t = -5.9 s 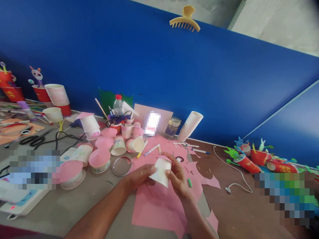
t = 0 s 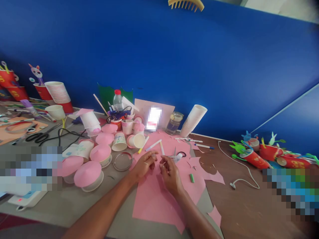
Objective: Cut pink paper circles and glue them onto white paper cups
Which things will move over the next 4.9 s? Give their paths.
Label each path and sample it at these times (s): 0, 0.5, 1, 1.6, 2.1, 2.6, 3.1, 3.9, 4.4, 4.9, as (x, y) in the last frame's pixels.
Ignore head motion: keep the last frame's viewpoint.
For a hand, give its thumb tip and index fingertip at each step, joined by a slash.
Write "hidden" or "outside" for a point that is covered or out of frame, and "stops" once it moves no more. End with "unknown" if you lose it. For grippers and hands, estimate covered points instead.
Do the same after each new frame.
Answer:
small glue bottle: (177, 158) (178, 158) (174, 157) (158, 160) (160, 160) (162, 161) (161, 161) (163, 159) (160, 162) (129, 166)
left hand: (157, 156)/(159, 154) (156, 156)/(156, 153) (156, 154)/(156, 151) (158, 157)/(160, 152) (157, 155)/(160, 152) (157, 156)/(159, 153) (158, 156)/(160, 153) (156, 160)/(159, 150) (167, 185)/(174, 177) (158, 164)/(164, 162)
right hand: (162, 165)/(159, 158) (183, 158)/(185, 150) (172, 158)/(171, 156) (160, 165)/(157, 164) (160, 164)/(158, 162) (161, 164)/(160, 162) (160, 164)/(158, 164) (162, 162)/(161, 163) (160, 165)/(160, 158) (164, 164)/(160, 159)

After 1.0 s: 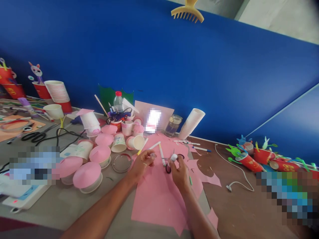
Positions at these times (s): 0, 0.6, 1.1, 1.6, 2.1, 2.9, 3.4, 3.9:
small glue bottle: (173, 159) (158, 162) (159, 162) (161, 163) (160, 163) (163, 161) (159, 164) (129, 168)
left hand: (156, 156)/(156, 153) (158, 158)/(160, 154) (157, 157)/(160, 154) (157, 158)/(159, 154) (158, 157)/(160, 155) (156, 162)/(159, 152) (167, 187)/(174, 178) (158, 165)/(163, 164)
right hand: (171, 160)/(170, 158) (159, 167)/(157, 165) (159, 166)/(158, 164) (161, 166)/(160, 164) (159, 166)/(158, 166) (161, 164)/(160, 164) (159, 167)/(159, 160) (163, 166)/(159, 161)

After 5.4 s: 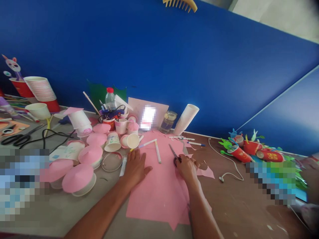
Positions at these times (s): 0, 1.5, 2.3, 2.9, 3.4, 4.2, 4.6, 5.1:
white marker with lavender cap: (148, 143) (148, 143) (145, 144) (137, 144) stops
white marker: (158, 152) (158, 152) (147, 144) (138, 141) stops
cut pink paper sheet: (164, 176) (164, 176) (164, 176) (164, 176) (164, 176) (164, 176) (164, 176) (168, 164)
left hand: (149, 166)/(145, 154) (151, 170)/(149, 162) (153, 176)/(151, 163) (153, 172)/(151, 166) (152, 171)/(151, 166) (145, 163)/(143, 157) (146, 163)/(143, 158) (149, 165)/(148, 162)
right hand: (179, 160)/(178, 157) (164, 159)/(164, 154) (150, 149)/(150, 148) (154, 147)/(154, 143) (147, 145)/(146, 144) (180, 164)/(172, 159) (152, 179)/(150, 164) (167, 194)/(154, 182)

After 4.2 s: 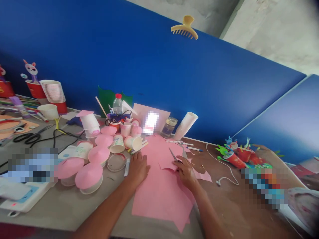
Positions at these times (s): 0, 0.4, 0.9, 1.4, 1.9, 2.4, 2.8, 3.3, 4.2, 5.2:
black-handled scissors: (176, 159) (176, 159) (176, 159) (176, 159) (176, 159) (176, 159) (176, 159) (177, 155) (183, 159) (170, 166)
cut pink paper sheet: (164, 178) (164, 178) (170, 166) (172, 164) (165, 170) stops
left hand: (149, 165)/(146, 159) (149, 165)/(147, 161) (152, 167)/(151, 164) (152, 169)/(153, 167) (150, 169)/(153, 166) (150, 169)/(153, 166) (151, 169)/(154, 164) (151, 169)/(153, 165) (151, 169)/(153, 165) (154, 196)/(157, 165)
right hand: (181, 167)/(173, 162) (155, 180)/(153, 166) (170, 195)/(157, 183) (165, 182)/(160, 171) (174, 171)/(177, 165) (173, 171)/(176, 166) (156, 158)/(158, 152) (182, 159)/(180, 156) (186, 162)/(184, 161) (174, 171)/(172, 169)

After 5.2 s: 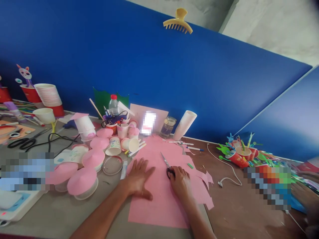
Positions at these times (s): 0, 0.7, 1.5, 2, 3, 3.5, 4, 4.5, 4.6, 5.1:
plain white paper cup: hidden hidden (190, 117) (193, 110) (167, 144) stops
right hand: (173, 173)/(171, 171) (175, 167)/(172, 167) (193, 118)/(190, 117) (195, 109)/(196, 109) (167, 153)/(170, 143) (177, 165)/(178, 158) (162, 174)/(164, 160) (161, 181)/(157, 172) (161, 179)/(157, 173) (157, 189)/(153, 173)

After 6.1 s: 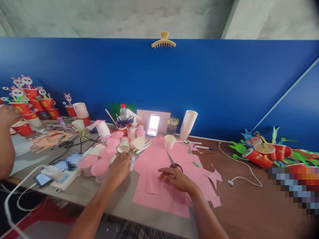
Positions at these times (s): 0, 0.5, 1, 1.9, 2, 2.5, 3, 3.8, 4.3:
metal ring: (123, 159) (123, 159) (123, 159) (123, 159) (123, 159) (124, 159) (156, 167) (164, 182) (161, 183)
cut pink paper sheet: (160, 168) (164, 175) (162, 176) stops
left hand: (128, 161)/(132, 160) (124, 164)/(129, 159) (148, 181)/(155, 176) (166, 219)/(176, 226) (149, 168)/(155, 165) (123, 166)/(127, 165) (146, 161)/(148, 165) (158, 176)/(163, 172) (158, 171)/(159, 170)
right hand: (165, 178)/(158, 174) (168, 189)/(158, 184) (169, 173)/(163, 170) (169, 173)/(164, 171) (168, 175)/(163, 171) (162, 191)/(154, 178) (164, 170)/(160, 166) (169, 174)/(163, 172) (162, 195)/(157, 171)

